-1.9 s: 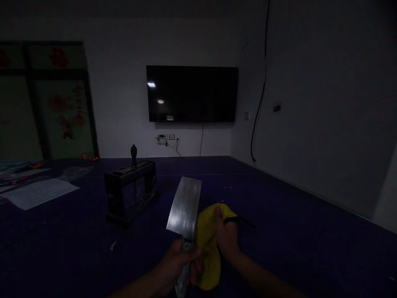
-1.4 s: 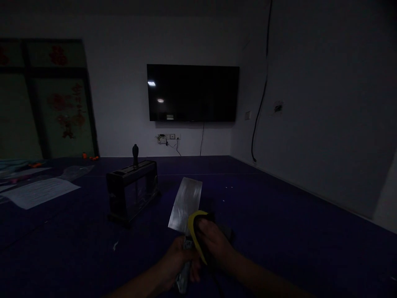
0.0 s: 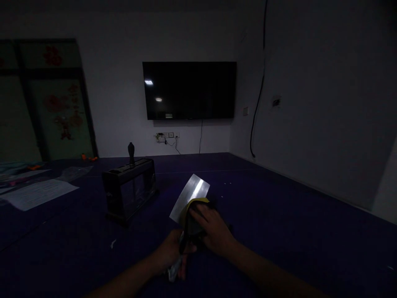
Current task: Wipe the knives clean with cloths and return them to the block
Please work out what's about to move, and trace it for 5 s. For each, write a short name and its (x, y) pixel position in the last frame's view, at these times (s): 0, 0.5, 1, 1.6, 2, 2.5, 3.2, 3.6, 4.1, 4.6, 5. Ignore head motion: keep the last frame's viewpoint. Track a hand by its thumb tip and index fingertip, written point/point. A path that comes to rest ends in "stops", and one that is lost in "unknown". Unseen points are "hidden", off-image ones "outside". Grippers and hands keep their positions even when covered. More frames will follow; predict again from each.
steel cleaver with patterned handle: (185, 212) (187, 210) (188, 210) (186, 212) (186, 215) (182, 213) (188, 214) (192, 222) (191, 221) (190, 217) (190, 215)
yellow and gray cloth: (200, 220) (201, 225) (200, 226) (202, 223) (206, 216) (203, 224) (207, 216) (214, 211) (211, 213) (206, 218) (204, 222)
left hand: (197, 246)/(192, 257) (200, 251)/(201, 243) (201, 250)/(198, 231) (198, 252)/(194, 254) (197, 252)/(192, 251) (195, 243)/(193, 245) (197, 254)/(193, 253) (198, 259)/(192, 258) (199, 256)/(192, 255) (201, 256)/(192, 257) (198, 254)/(194, 246)
right hand: (208, 235)/(188, 213) (206, 243)/(184, 227) (200, 243)/(180, 229) (208, 233)/(186, 215) (214, 225)/(195, 203) (211, 238)/(185, 219) (215, 229)/(195, 204) (221, 218)/(210, 192) (218, 222)/(204, 197) (214, 232)/(194, 207) (213, 241)/(187, 218)

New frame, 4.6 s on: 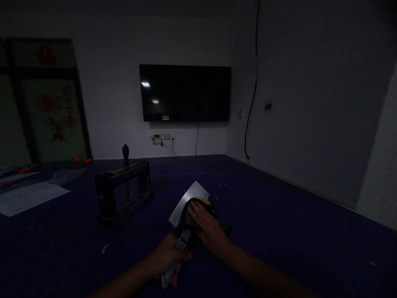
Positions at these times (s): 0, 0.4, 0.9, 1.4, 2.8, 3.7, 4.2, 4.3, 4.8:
steel cleaver with patterned handle: (183, 219) (183, 216) (184, 214) (185, 213) (188, 225) (188, 224) (190, 227) (191, 227) (185, 223)
yellow and gray cloth: (200, 219) (197, 224) (195, 228) (195, 229) (201, 219) (197, 226) (212, 210) (214, 210) (207, 211)
left hand: (193, 258)/(185, 259) (190, 255)/(187, 248) (194, 257)/(191, 236) (195, 257)/(192, 231) (194, 262)/(190, 258) (193, 262)/(193, 248) (194, 267)/(185, 269) (194, 267)/(186, 270) (192, 258)/(186, 259)
right hand: (207, 233)/(187, 209) (205, 242)/(180, 220) (203, 247)/(177, 230) (202, 248)/(175, 230) (195, 230)/(185, 209) (193, 241)/(180, 221) (205, 210)/(201, 193) (207, 207)/(204, 191) (205, 217)/(198, 199)

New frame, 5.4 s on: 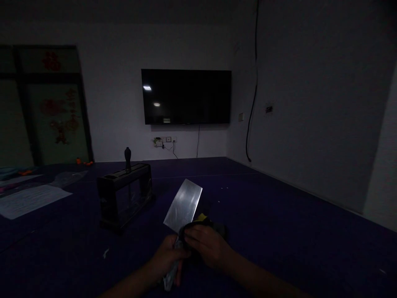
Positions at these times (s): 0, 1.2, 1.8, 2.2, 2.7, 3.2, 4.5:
left hand: (190, 252)/(187, 253) (192, 256)/(188, 258) (192, 260)/(187, 266) (193, 257)/(188, 259) (193, 259)/(188, 256) (193, 260)/(188, 266) (191, 261)/(187, 266)
right hand: (196, 247)/(185, 241) (200, 243)/(186, 235) (195, 248)/(183, 240) (197, 242)/(184, 232) (199, 240)/(186, 227) (191, 246)/(179, 235) (192, 246)/(179, 234)

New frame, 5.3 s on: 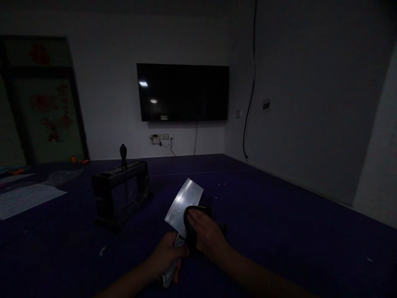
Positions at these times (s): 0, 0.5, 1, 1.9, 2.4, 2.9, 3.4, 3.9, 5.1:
steel cleaver with patterned handle: (180, 219) (184, 217) (184, 215) (189, 217) (185, 219) (181, 218) (191, 220) (183, 218) (188, 220)
left hand: (190, 251)/(186, 251) (192, 257)/(188, 259) (192, 255)/(188, 258) (189, 259)/(192, 250) (192, 259)/(190, 253) (191, 254)/(187, 252) (193, 263)/(195, 258) (192, 258)/(188, 255) (194, 263)/(188, 264)
right hand: (200, 233)/(185, 217) (194, 236)/(178, 224) (193, 236)/(177, 223) (190, 239)/(172, 225) (197, 231)/(180, 214) (200, 233)/(184, 214) (200, 231)/(184, 216) (202, 231)/(186, 210) (202, 228)/(188, 207)

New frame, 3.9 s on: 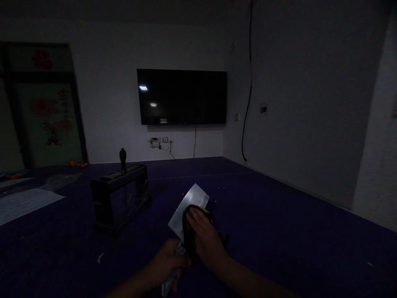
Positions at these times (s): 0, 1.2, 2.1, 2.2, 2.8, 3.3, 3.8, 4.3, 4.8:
steel cleaver with patterned handle: (182, 223) (187, 225) (180, 222) (179, 223) (186, 225) (189, 227) (183, 225) (186, 226) (190, 228)
left hand: (191, 264)/(187, 262) (193, 269)/(187, 271) (190, 259)/(186, 260) (189, 257)/(185, 257) (191, 269)/(186, 268) (191, 272)/(189, 268) (190, 264)/(186, 263) (191, 269)/(187, 267) (190, 273)/(191, 267)
right hand: (201, 236)/(185, 215) (201, 234)/(188, 212) (199, 234)/(186, 214) (200, 235)/(186, 215) (200, 231)/(190, 210) (196, 231)/(188, 210) (195, 227)/(191, 208) (197, 228)/(192, 208) (199, 231)/(192, 209)

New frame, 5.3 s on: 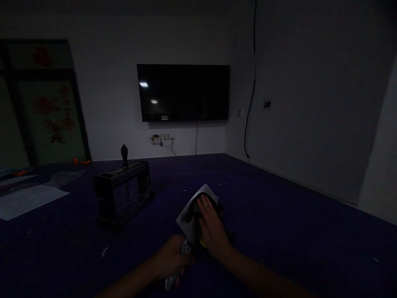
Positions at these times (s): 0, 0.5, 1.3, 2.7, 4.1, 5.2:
steel cleaver with patterned handle: (190, 223) (188, 223) (193, 224) (190, 224) (196, 227) (186, 212)
yellow and gray cloth: (205, 217) (206, 219) (207, 216) (214, 218) (220, 216) (197, 229)
left hand: (195, 264)/(191, 262) (194, 261)/(189, 260) (193, 267)/(191, 267) (195, 264)/(190, 263) (190, 271)/(189, 274) (190, 245)/(192, 238)
right hand: (201, 218)/(197, 200) (201, 219)/(197, 201) (203, 217)/(201, 199) (211, 209)/(209, 195) (216, 208)/(216, 192) (196, 250)/(178, 235)

